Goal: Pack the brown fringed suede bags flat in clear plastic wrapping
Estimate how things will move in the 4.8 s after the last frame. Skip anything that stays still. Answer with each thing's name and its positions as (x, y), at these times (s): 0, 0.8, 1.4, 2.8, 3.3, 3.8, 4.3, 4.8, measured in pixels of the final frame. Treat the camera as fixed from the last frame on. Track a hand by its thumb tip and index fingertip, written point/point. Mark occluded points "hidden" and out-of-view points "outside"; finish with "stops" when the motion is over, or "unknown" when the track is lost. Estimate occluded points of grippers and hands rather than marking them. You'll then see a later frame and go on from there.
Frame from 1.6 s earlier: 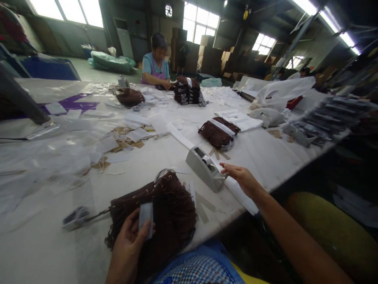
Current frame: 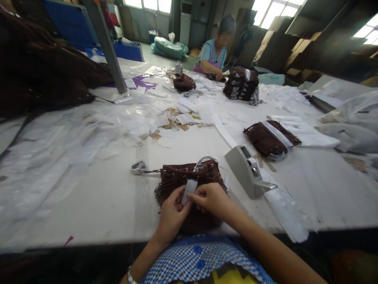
brown fringed suede bag: (190, 197) (190, 197) (192, 197) (192, 195) stops
small white wrapped bundle: (190, 192) (189, 192) (193, 179) stops
left hand: (193, 200)/(188, 186) (195, 201)/(189, 186) (188, 216)/(188, 194) (179, 201)/(185, 197) (175, 211)/(183, 202) (151, 211)/(157, 208) (135, 217)/(139, 221) (154, 201)/(157, 195)
right hand: (189, 195)/(196, 206) (195, 195)/(190, 201) (210, 215)/(202, 204) (210, 192)/(209, 188) (211, 220)/(203, 205) (207, 224)/(204, 210) stops

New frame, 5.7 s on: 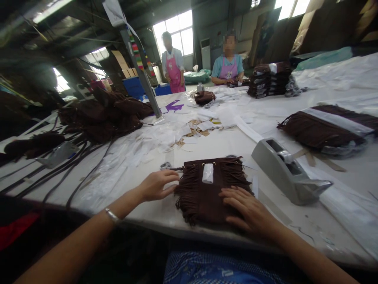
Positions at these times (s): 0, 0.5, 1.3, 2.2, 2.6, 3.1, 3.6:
left hand: (173, 188)/(180, 186) (165, 181)/(166, 187) (178, 183)/(182, 175) (188, 170)/(185, 165) (191, 177)/(192, 166) (201, 169)/(198, 165) (180, 174)/(179, 174)

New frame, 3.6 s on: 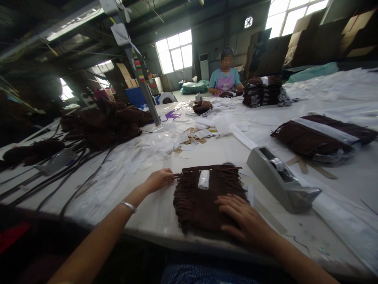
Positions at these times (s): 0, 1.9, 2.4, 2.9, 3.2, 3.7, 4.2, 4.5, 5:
brown fringed suede bag: (209, 197) (184, 190) (187, 189) (210, 198) (208, 198) (206, 197) (204, 199) (207, 195) (208, 198)
left hand: (176, 181)/(175, 182) (162, 190)/(166, 194) (173, 206)/(178, 204) (169, 191)/(172, 193) (171, 191)/(179, 184) (186, 222)/(194, 219) (161, 200)/(168, 200) (199, 226)/(212, 218) (202, 233)/(214, 226)

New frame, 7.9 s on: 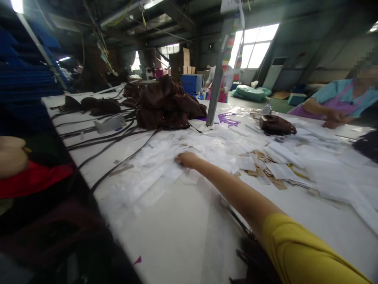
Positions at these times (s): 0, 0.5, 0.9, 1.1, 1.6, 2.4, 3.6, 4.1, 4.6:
brown fringed suede bag: (257, 260) (257, 260) (257, 260) (257, 260) (257, 260) outside outside stops
white foam pad: hidden hidden (224, 141) (264, 191) hidden outside hidden hidden hidden
right hand: (182, 161)/(176, 161) (189, 157)/(184, 151) (228, 146)/(226, 147) (266, 188)/(265, 185) unknown

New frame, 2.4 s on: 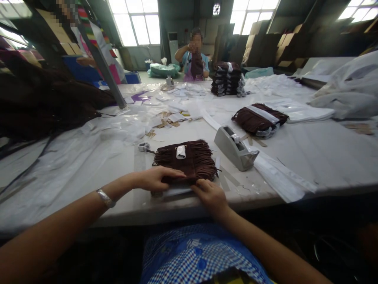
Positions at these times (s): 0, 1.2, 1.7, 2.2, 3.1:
translucent white wrapping strip: hidden (277, 180) (275, 168) (256, 140) (201, 168)
left hand: (167, 185)/(187, 177) (177, 193)/(192, 186) unknown
right hand: (196, 188)/(191, 185) (265, 158)/(267, 155) (267, 150)/(265, 153) (257, 128)/(254, 126) (187, 173)/(182, 177)

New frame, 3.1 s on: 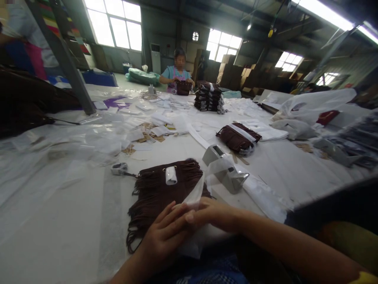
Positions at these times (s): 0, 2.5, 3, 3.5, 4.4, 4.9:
brown fringed suede bag: (168, 196) (172, 198) (176, 192) (179, 187) (181, 183) (183, 180)
translucent white wrapping strip: (198, 201) (167, 194) (178, 202) (181, 199) (186, 193) (185, 191)
left hand: (181, 235)/(193, 230) (170, 240)/(181, 220) (161, 210)/(178, 192) (168, 220)/(188, 194) (176, 208)/(192, 192) (181, 205)/(190, 198)

